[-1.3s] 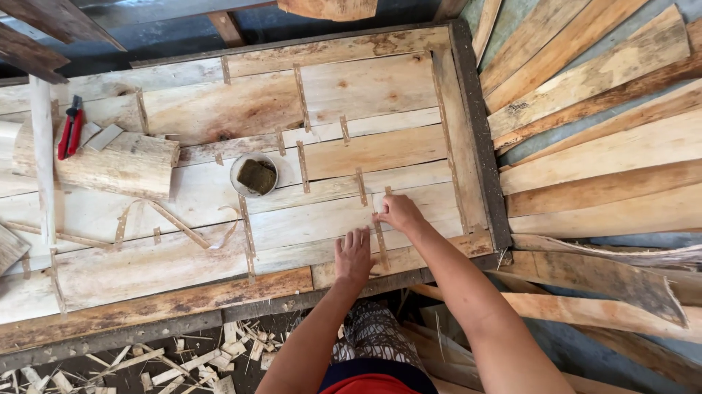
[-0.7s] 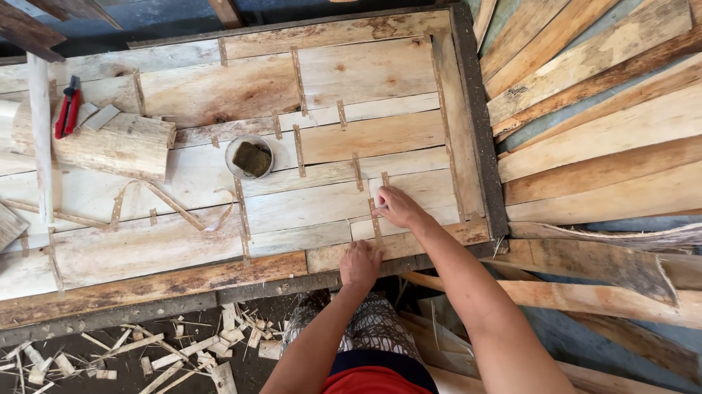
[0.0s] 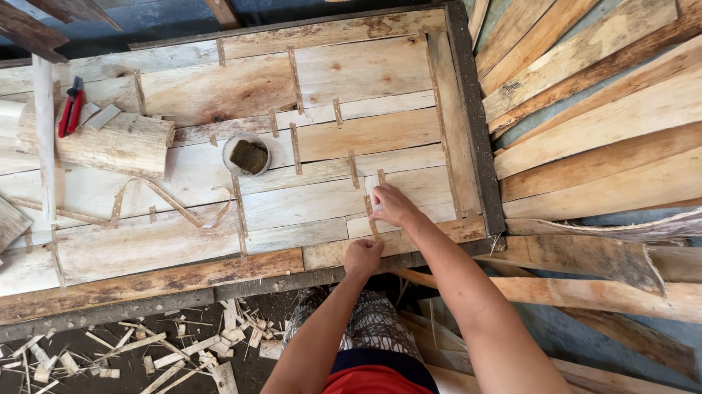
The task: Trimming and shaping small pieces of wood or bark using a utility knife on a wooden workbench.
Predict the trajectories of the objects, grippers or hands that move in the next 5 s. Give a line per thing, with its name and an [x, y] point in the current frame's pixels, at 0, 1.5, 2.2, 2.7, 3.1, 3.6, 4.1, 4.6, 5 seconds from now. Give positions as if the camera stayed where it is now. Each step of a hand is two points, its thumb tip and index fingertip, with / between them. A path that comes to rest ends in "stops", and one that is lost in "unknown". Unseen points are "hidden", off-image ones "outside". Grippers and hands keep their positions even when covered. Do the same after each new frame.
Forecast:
short brown paper tape strip: [375, 232] [350, 229] [337, 224] [330, 223] [318, 224] [283, 200] [262, 161] [258, 163] [255, 164]
left hand: [381, 245]/[377, 251] [349, 249]/[344, 244] [340, 239]/[335, 237] [338, 238]/[333, 239] [323, 241]/[320, 241] [277, 213]/[281, 215] [254, 175]/[257, 178] [250, 165]/[244, 167] [245, 164]/[241, 168]
right hand: [369, 221]/[380, 203] [367, 227]/[377, 207] [344, 220]/[355, 211] [353, 216]/[356, 213] [323, 231]/[321, 232] [282, 205]/[282, 207] [255, 170]/[263, 164] [255, 162]/[277, 152] [259, 161]/[279, 155]

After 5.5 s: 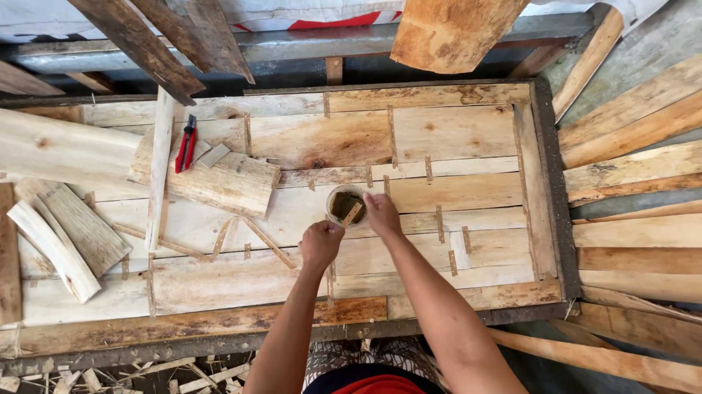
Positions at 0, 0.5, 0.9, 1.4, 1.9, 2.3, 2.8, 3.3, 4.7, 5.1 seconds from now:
short brown paper tape strip: [352, 213] [418, 258] [444, 284] [441, 292] stops
left hand: [341, 229]/[337, 234] [406, 267]/[401, 270] [436, 297]/[435, 303] [434, 300]/[436, 308] [434, 300]/[437, 308] [436, 301]/[437, 310] [435, 302]/[436, 308] [422, 304]/[419, 280] [423, 301]/[420, 274] [423, 300]/[420, 273]
right hand: [365, 196]/[372, 205] [424, 240]/[423, 240] [440, 266]/[442, 267] [434, 271]/[437, 272] [432, 272]/[437, 271] [432, 271]/[438, 271] [432, 274]/[441, 267] [435, 270]/[441, 268] [429, 285]/[439, 268] [433, 292]/[439, 270]

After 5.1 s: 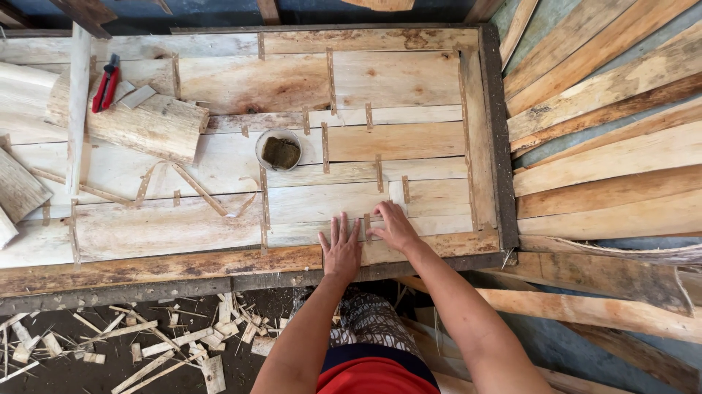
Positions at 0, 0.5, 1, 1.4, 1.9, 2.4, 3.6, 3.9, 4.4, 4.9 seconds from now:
left hand: [360, 245]/[357, 218] [360, 246]/[358, 219] [351, 241]/[352, 222] [344, 227]/[341, 229] [345, 238]/[346, 226] [353, 250]/[359, 231] [353, 252]/[366, 237] [355, 250]/[359, 241] [356, 249]/[359, 233] [353, 248]/[362, 233]
right hand: [369, 236]/[375, 214] [365, 224]/[378, 209] [366, 206]/[377, 205] [306, 185]/[309, 166] [311, 174]/[314, 160] [366, 246]/[369, 228] [380, 247]/[368, 231] [385, 234]/[378, 216] [367, 245]/[380, 227] [365, 243]/[376, 222]

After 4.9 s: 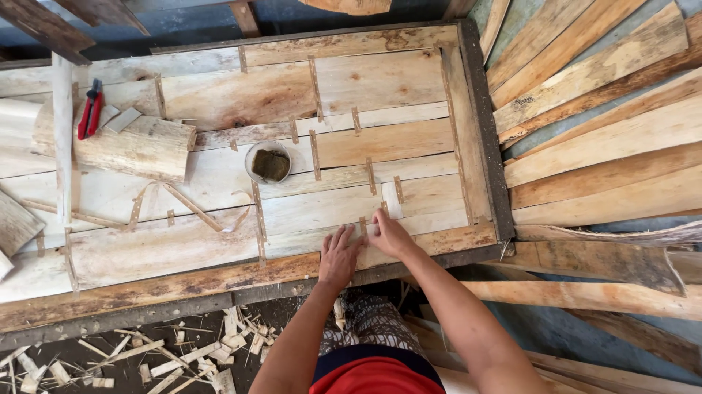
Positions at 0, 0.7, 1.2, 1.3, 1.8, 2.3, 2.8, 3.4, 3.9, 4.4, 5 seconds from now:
long bent brown paper tape strip: [191, 206] [191, 206] [191, 206] [191, 206] [191, 206] [191, 206] [191, 206] [191, 206] [191, 206] [179, 198] [182, 200]
left hand: [353, 252]/[361, 237] [360, 250]/[335, 216] [354, 252]/[335, 216] [351, 254]/[335, 215] [308, 237]/[308, 228] [248, 232]/[235, 216] [309, 262]/[303, 258] [307, 261]/[298, 266] [238, 235]/[227, 221] [238, 229]/[236, 221] [237, 223]/[238, 220]
right hand: [365, 247]/[375, 225] [331, 208]/[336, 183] [331, 206]/[333, 183] [343, 199]/[346, 175] [347, 217]/[350, 220] [329, 212]/[330, 206] [325, 225]/[326, 221] [330, 243]/[329, 230] [292, 233]/[287, 229] [245, 222]/[237, 212] [245, 221]/[244, 214]

